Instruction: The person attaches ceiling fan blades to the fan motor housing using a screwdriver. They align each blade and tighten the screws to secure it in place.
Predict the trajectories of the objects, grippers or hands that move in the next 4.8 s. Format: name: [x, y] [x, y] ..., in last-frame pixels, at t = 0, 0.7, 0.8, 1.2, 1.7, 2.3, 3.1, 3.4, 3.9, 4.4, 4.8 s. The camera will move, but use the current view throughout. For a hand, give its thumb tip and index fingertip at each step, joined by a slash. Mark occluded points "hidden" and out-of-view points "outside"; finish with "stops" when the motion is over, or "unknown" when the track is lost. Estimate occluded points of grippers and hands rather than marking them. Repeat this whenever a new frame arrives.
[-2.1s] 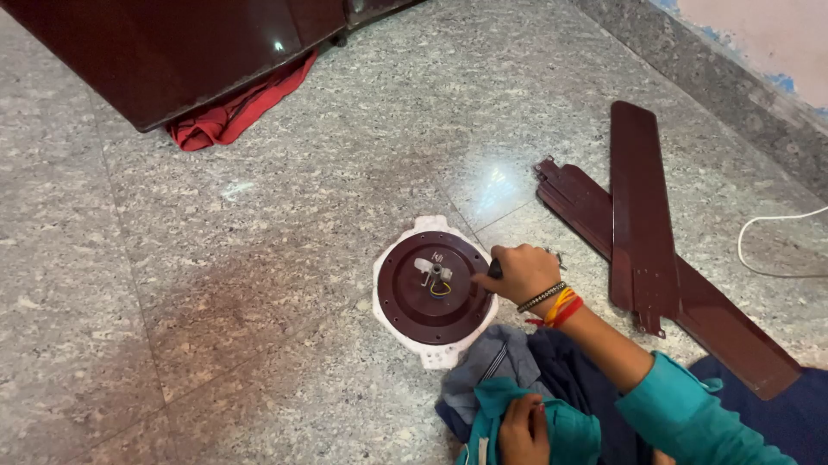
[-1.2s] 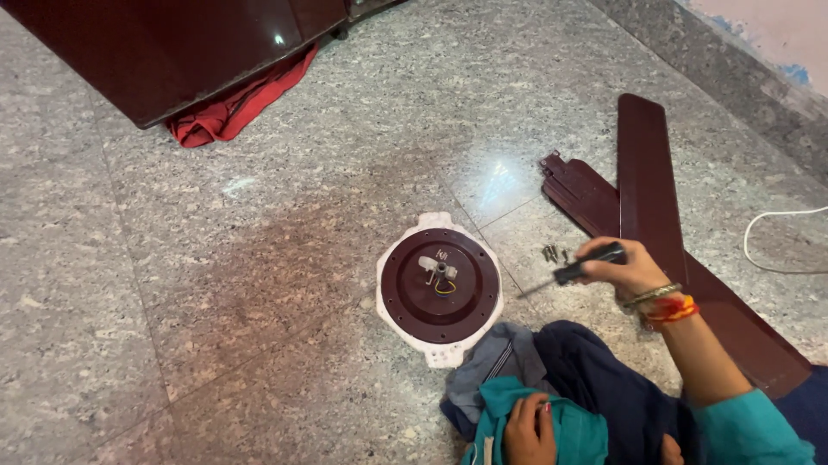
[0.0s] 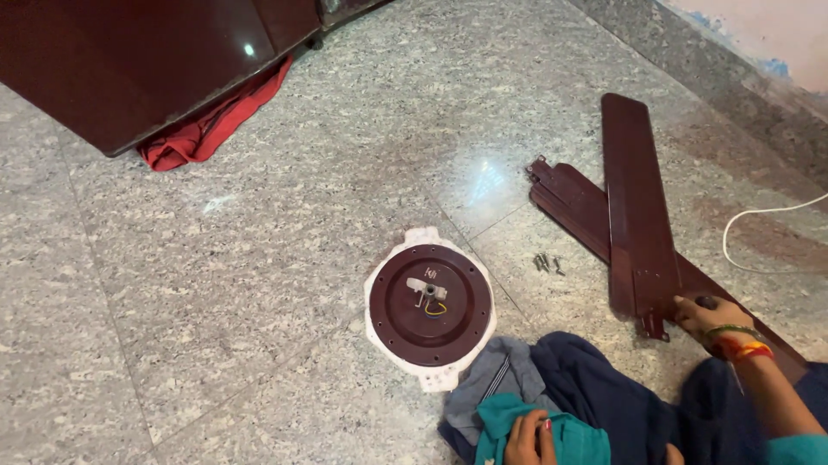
black-handled screwdriver: [710, 307] [698, 362] [692, 356] [688, 333] [632, 389] [721, 385] [629, 349] [618, 348] [615, 348] stops
maroon fan blade: [638, 213] [644, 213] [645, 210] [668, 216] [613, 284] outside [602, 425] [585, 408] [580, 396] [575, 394] [574, 391]
left hand: [545, 423]/[543, 414] [545, 424]/[543, 415] [545, 422]/[543, 414] [583, 402]/[553, 360] [602, 421]/[573, 376] outside/[471, 431] [509, 367]/[503, 358] [523, 363]/[525, 355] [533, 362]/[535, 355] stops
right hand: [675, 298]/[679, 310] [677, 294]/[677, 314] [668, 290]/[674, 314] [704, 284]/[705, 304] [598, 375]/[601, 398] [674, 377]/[647, 323] [605, 358]/[601, 358] [596, 357]/[601, 361] [595, 358]/[595, 359] [590, 356]/[588, 346] [589, 354]/[587, 346]

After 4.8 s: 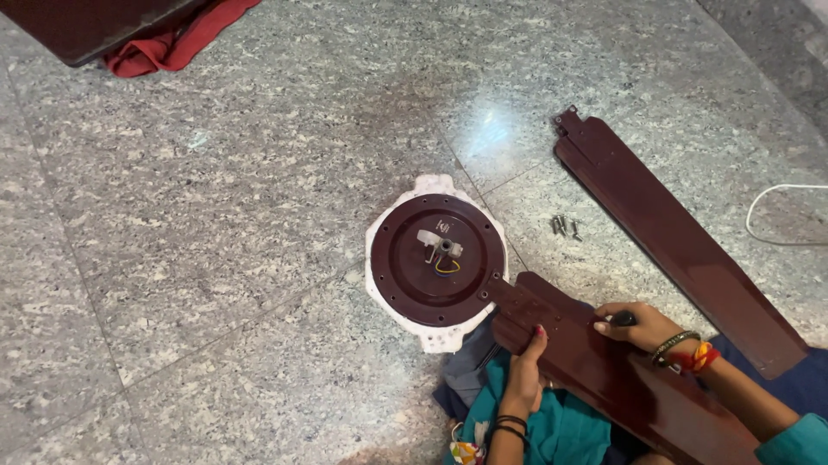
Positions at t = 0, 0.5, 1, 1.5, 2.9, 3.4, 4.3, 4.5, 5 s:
black-handled screwdriver: [622, 319] [633, 266] [565, 355] [568, 354] [653, 375] [653, 375] [651, 375] [658, 376] [664, 371]
maroon fan blade: [613, 376] [621, 375] [630, 372] stops
left hand: [539, 332]/[546, 325] [539, 331]/[548, 329] [538, 325]/[553, 322] [501, 349]/[486, 333] [605, 449]/[578, 387] [607, 451]/[580, 391] [520, 352]/[489, 331] [516, 344]/[489, 330] [529, 342]/[541, 333]
right hand: [599, 327]/[596, 318] [606, 271]/[603, 260] [544, 393]/[544, 285] [542, 392]/[538, 297] [541, 388]/[534, 294] [541, 386]/[534, 292] [545, 389]/[534, 296] [553, 394]/[537, 298] [560, 397]/[538, 302]

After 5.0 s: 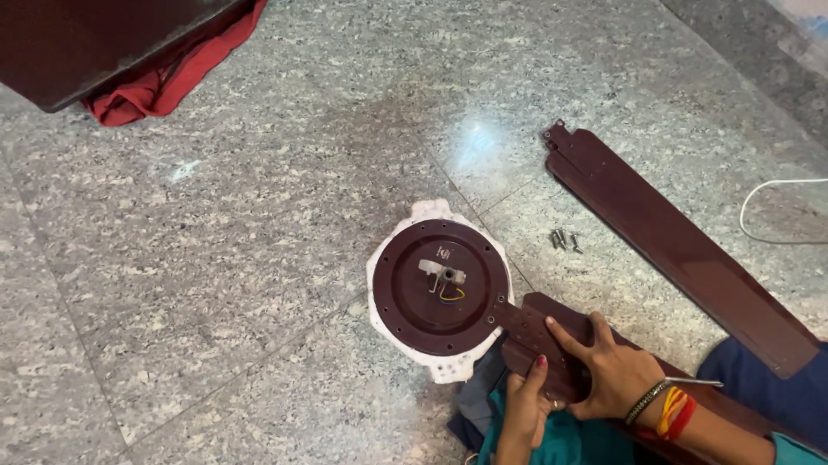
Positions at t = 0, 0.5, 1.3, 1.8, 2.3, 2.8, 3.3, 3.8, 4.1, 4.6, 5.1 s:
black-handled screwdriver: [678, 380] [678, 382] [675, 376] [674, 372] [673, 375] [672, 375] [677, 373] [600, 259] [569, 239] [573, 242] [537, 296]
right hand: [576, 413]/[545, 317] [574, 415]/[546, 318] [574, 413]/[542, 316] [576, 414]/[541, 318] [574, 413]/[540, 318] [573, 413]/[541, 317] [573, 420]/[542, 318] [577, 263]/[575, 248] [564, 241]/[550, 225] [551, 246]/[554, 237] [511, 301]/[505, 290]

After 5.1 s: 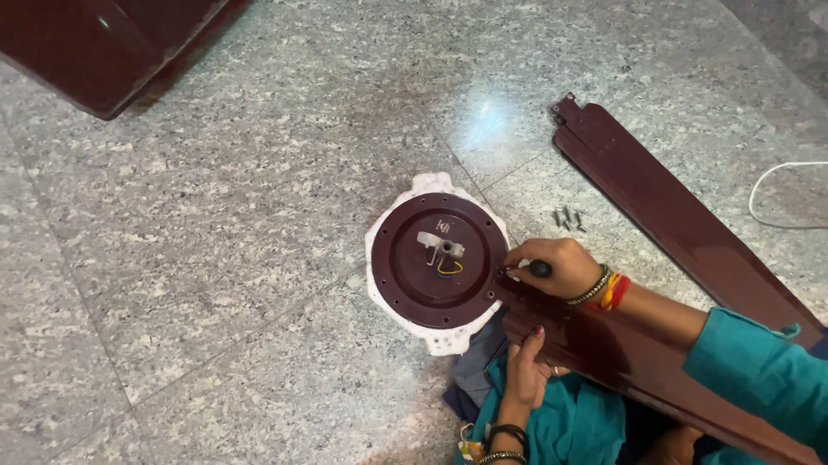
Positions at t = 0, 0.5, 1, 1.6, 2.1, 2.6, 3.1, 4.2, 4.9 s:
black-handled screwdriver: [540, 269] [533, 271] [530, 274] [525, 275] [524, 272] [520, 275] [565, 243] [526, 268] [513, 267]
right hand: [513, 274]/[508, 262] [508, 276]/[504, 266] [509, 277]/[505, 267] [507, 279]/[501, 269] [507, 279]/[502, 265] [493, 283]/[504, 269] [555, 262]/[548, 245] [531, 285]/[522, 254] [515, 283]/[518, 253]

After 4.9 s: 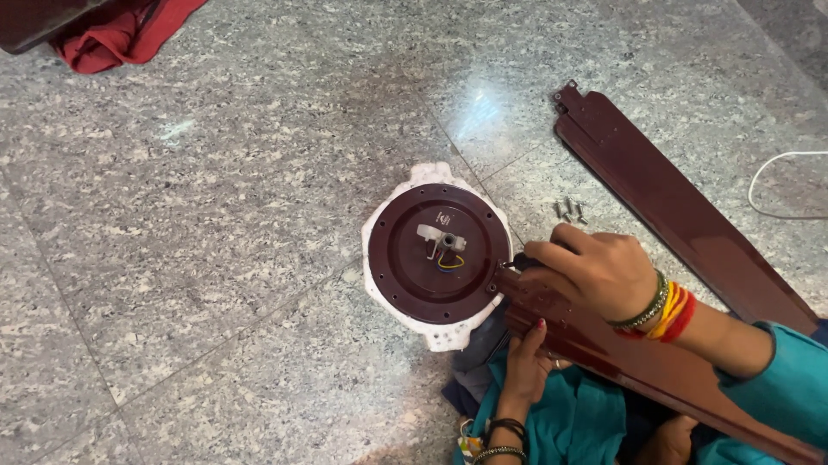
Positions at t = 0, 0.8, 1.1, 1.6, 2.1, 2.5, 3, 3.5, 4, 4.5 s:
right hand: [526, 278]/[529, 247] [548, 274]/[535, 248] [529, 267]/[550, 241] [530, 270]/[547, 243] [552, 271]/[540, 249] [531, 273]/[542, 233] [531, 262]/[530, 230] [531, 272]/[540, 245] [530, 259]/[545, 237] [526, 264]/[540, 241]

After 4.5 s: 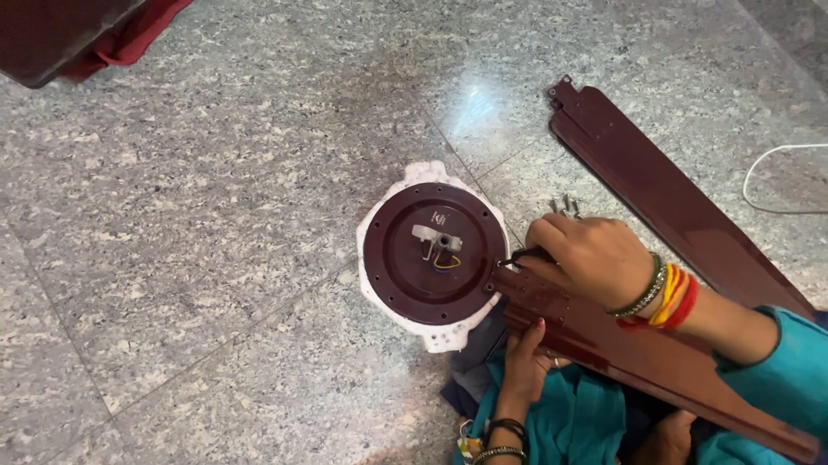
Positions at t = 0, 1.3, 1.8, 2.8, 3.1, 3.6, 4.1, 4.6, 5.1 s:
right hand: [522, 264]/[535, 241] [544, 266]/[537, 233] [528, 274]/[532, 249] [546, 279]/[526, 257] [536, 267]/[536, 241] [526, 267]/[537, 240] [522, 252]/[539, 232] [510, 262]/[530, 238] [520, 252]/[547, 237]

